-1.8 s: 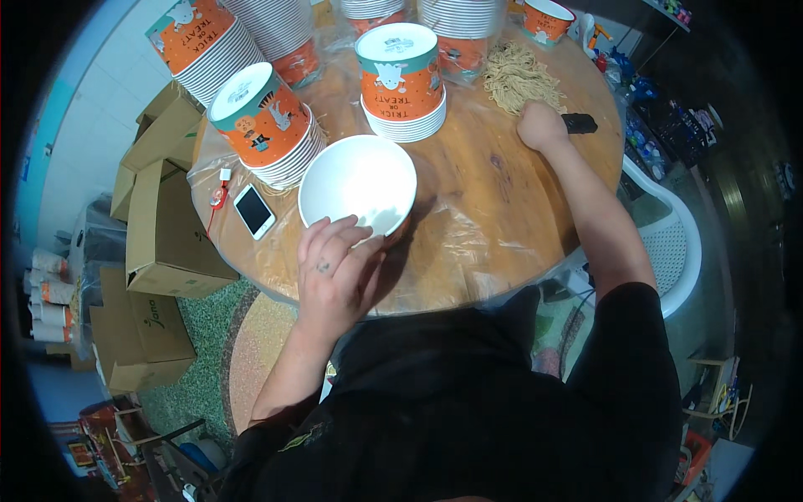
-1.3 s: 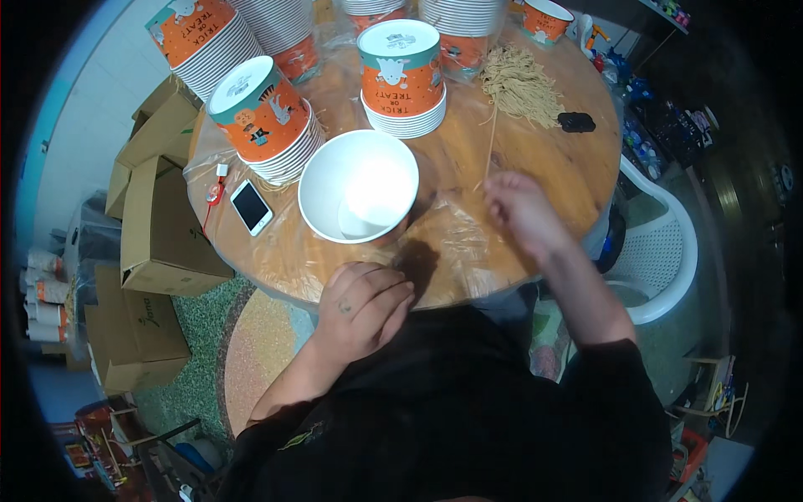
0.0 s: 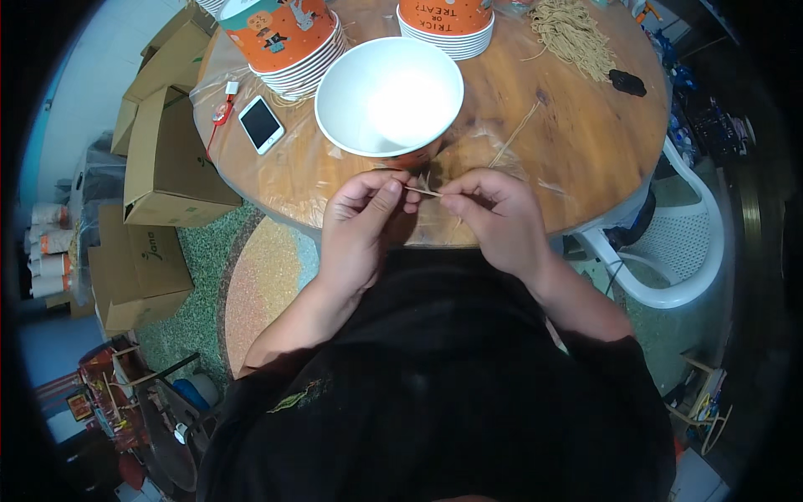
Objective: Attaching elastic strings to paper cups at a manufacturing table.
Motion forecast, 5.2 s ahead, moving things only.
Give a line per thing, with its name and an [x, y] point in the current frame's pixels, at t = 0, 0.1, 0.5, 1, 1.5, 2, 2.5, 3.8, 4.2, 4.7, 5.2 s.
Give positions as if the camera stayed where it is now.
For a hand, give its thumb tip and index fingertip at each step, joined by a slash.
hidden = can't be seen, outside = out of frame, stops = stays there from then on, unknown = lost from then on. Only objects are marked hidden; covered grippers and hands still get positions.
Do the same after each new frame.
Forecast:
tan elastic string: [427, 192] [419, 193] [422, 203] [405, 225] [409, 219] [441, 213] [465, 178] [441, 212] [440, 212] [442, 213] [442, 158]
tan elastic string: [514, 134] [514, 134] [548, 127] [553, 123] stops
left hand: [395, 185]/[407, 175] [386, 180]/[396, 175] [365, 212]/[362, 198] [376, 252]/[379, 239] [406, 225]/[403, 214] [405, 216]/[413, 208] [393, 185]/[409, 133] [407, 150]/[412, 146] [407, 141]/[406, 139] [425, 133]/[399, 153] [424, 139]/[421, 138]
right hand: [448, 199]/[446, 190] [458, 193]/[458, 189] [586, 83]/[589, 83] [455, 207]/[453, 163] [416, 220]/[407, 217] [418, 218]/[414, 217] [451, 177]/[455, 179] [429, 162]/[431, 159] [427, 160]/[425, 158] [424, 155]/[423, 154] [423, 153]/[421, 153]

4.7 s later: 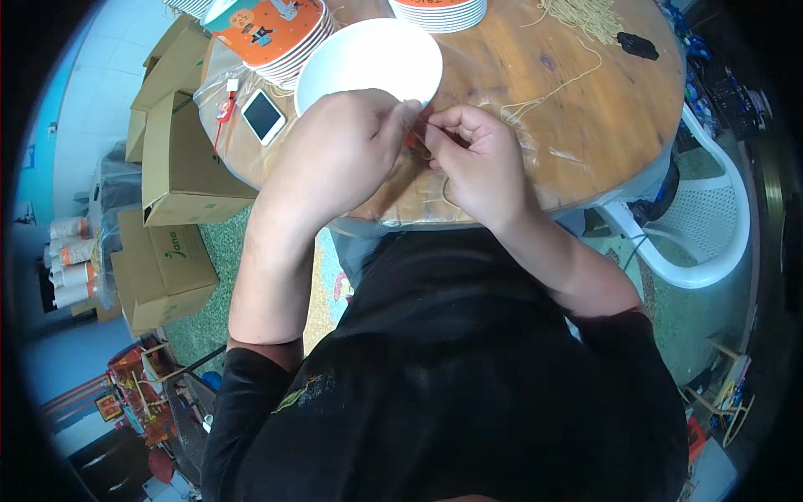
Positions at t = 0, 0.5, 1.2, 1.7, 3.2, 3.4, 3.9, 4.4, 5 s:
orange paper bucket with white inside: [371, 78] [375, 74] [379, 79] [376, 77] [405, 71] [406, 67] [402, 79] [404, 79] [393, 84]
tan elastic string: [444, 188] [438, 131] [434, 128] [449, 122] [438, 107] [443, 108] [443, 112] [434, 127] [443, 121]
left hand: [414, 105]/[393, 129] [415, 112]/[413, 112] [415, 133]/[414, 113] [402, 116]/[408, 105] [433, 118]/[429, 112] [431, 116]/[432, 103] [433, 134]/[427, 127] [420, 135]/[422, 124] [416, 154]/[420, 143]
right hand: [422, 130]/[421, 129] [419, 128]/[418, 128] [424, 131]/[417, 137] [474, 127]/[471, 126] [438, 132]/[445, 124] [443, 122]/[444, 123] [451, 122]/[443, 124] [452, 124]/[459, 117] [465, 108]/[472, 97]

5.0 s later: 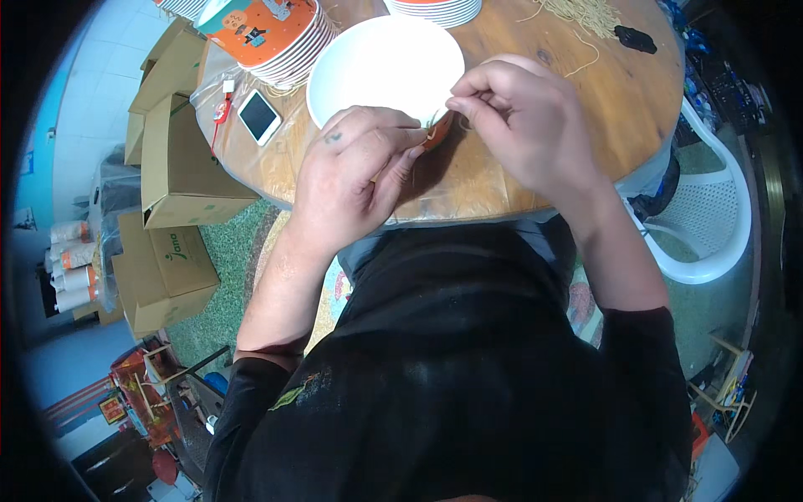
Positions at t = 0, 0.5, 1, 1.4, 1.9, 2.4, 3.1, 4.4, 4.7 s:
orange paper bucket with white inside: [385, 80] [390, 80] [390, 79] [383, 68] [381, 61] [382, 61] [376, 62] [379, 54] [376, 52]
tan elastic string: [438, 117] [437, 117] [430, 120] [441, 107] [430, 108] [430, 99] [416, 106] stops
left hand: [411, 151]/[414, 139] [414, 152]/[415, 141] [413, 164]/[412, 141] [432, 108]/[429, 110] [421, 96]/[423, 97] [415, 92]/[428, 83] [411, 110]/[422, 79] [403, 94]/[410, 83] [403, 90]/[411, 85]
right hand: [459, 103]/[467, 92] [461, 96]/[458, 92] [455, 81]/[452, 77] [453, 113]/[465, 103] [419, 138]/[421, 130] [423, 122]/[422, 120] [419, 115]/[417, 118] [419, 112]/[409, 104] [424, 109]/[425, 102]

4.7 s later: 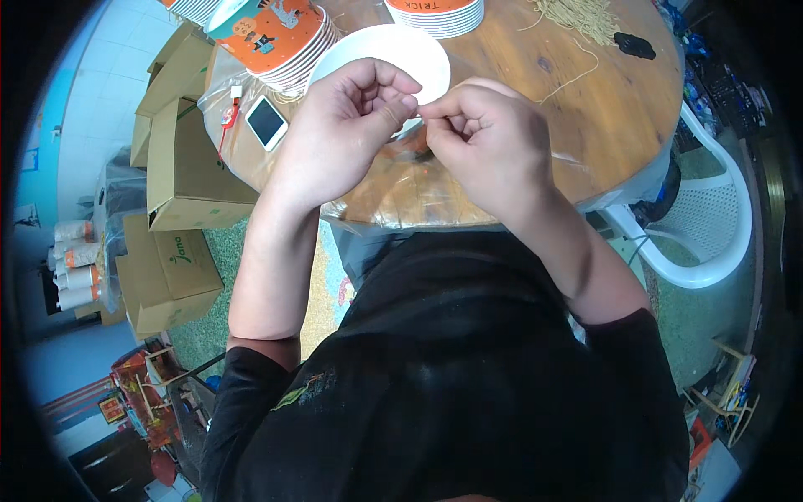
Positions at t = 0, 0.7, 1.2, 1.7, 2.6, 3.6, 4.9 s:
orange paper bucket with white inside: [384, 60] [379, 68] [397, 70] [391, 80] [396, 117] [379, 111] [369, 100]
tan elastic string: [419, 114] [423, 133] [444, 154] [430, 167] [429, 137] [420, 117] [418, 111]
left hand: [410, 98]/[417, 92] [405, 96]/[402, 100] [419, 145]/[433, 120] [405, 149]/[397, 142] [368, 144]/[349, 117] [378, 185]/[382, 168] [422, 193]/[414, 157]
right hand: [429, 117]/[430, 110] [443, 168]/[458, 170] [458, 177]/[479, 163] [473, 187]/[472, 172] [495, 162]/[505, 129] [463, 141]/[463, 129] [454, 175]/[454, 162]

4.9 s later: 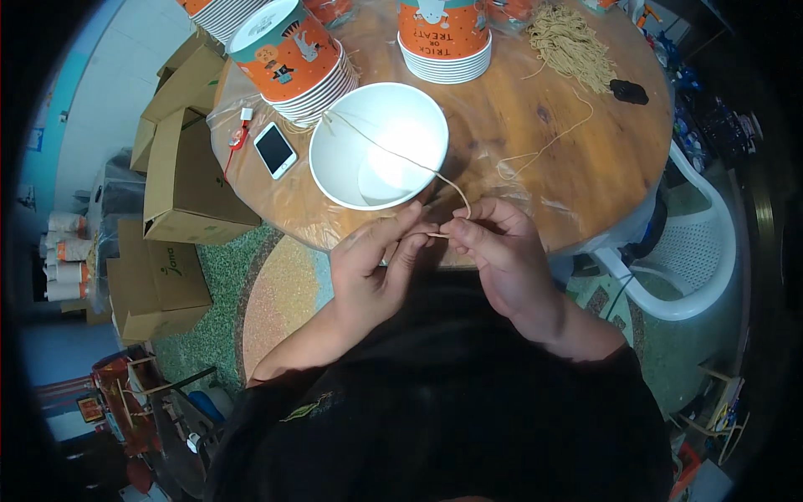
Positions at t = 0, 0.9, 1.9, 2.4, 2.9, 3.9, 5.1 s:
tan elastic string: [429, 169] [430, 166] [444, 156] [448, 153] [437, 181] [432, 192] [439, 194]
left hand: [425, 239]/[420, 207] [401, 225]/[387, 195] [389, 202]/[394, 181] [382, 202]/[389, 176] [384, 200]/[387, 181] [389, 201]/[384, 185] [424, 216]/[436, 205]
right hand: [455, 225]/[455, 212] [481, 181]/[479, 179] [459, 173]/[453, 169] [456, 175]/[454, 170] [439, 179]/[444, 175] [438, 187]/[448, 184] [445, 220]/[449, 214]

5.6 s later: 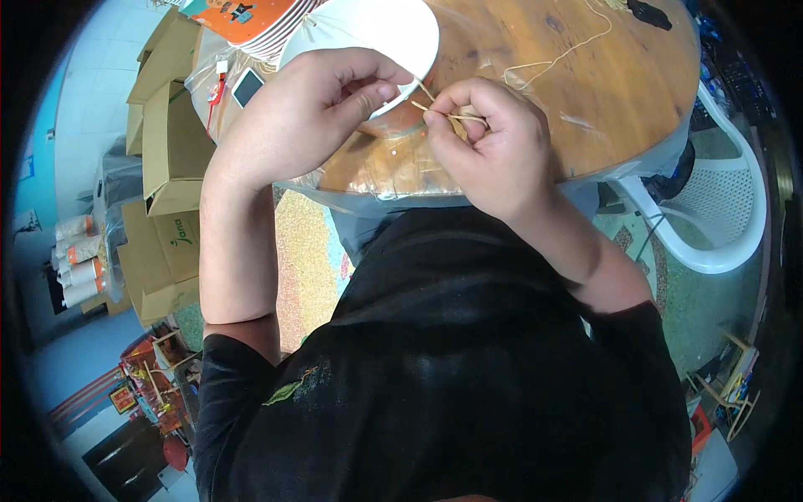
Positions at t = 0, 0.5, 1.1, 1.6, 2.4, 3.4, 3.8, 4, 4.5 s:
tan elastic string: [427, 92] [423, 88] [424, 69] [430, 53] [427, 78] [432, 94] [421, 89] stops
left hand: [392, 91]/[394, 80] [399, 90]/[408, 78] [398, 105]/[397, 102] [398, 74]/[399, 63] [406, 73]/[408, 63] [407, 95]/[415, 82] [414, 84]/[418, 92] [410, 86]/[413, 88] [412, 81]/[422, 76]
right hand: [434, 119]/[448, 117] [427, 118]/[440, 115] [414, 119]/[427, 114] [458, 51]/[464, 36] [421, 86]/[435, 68] [444, 102]/[457, 79] [448, 100]/[451, 92] [431, 112]/[441, 96] [425, 101]/[432, 96]

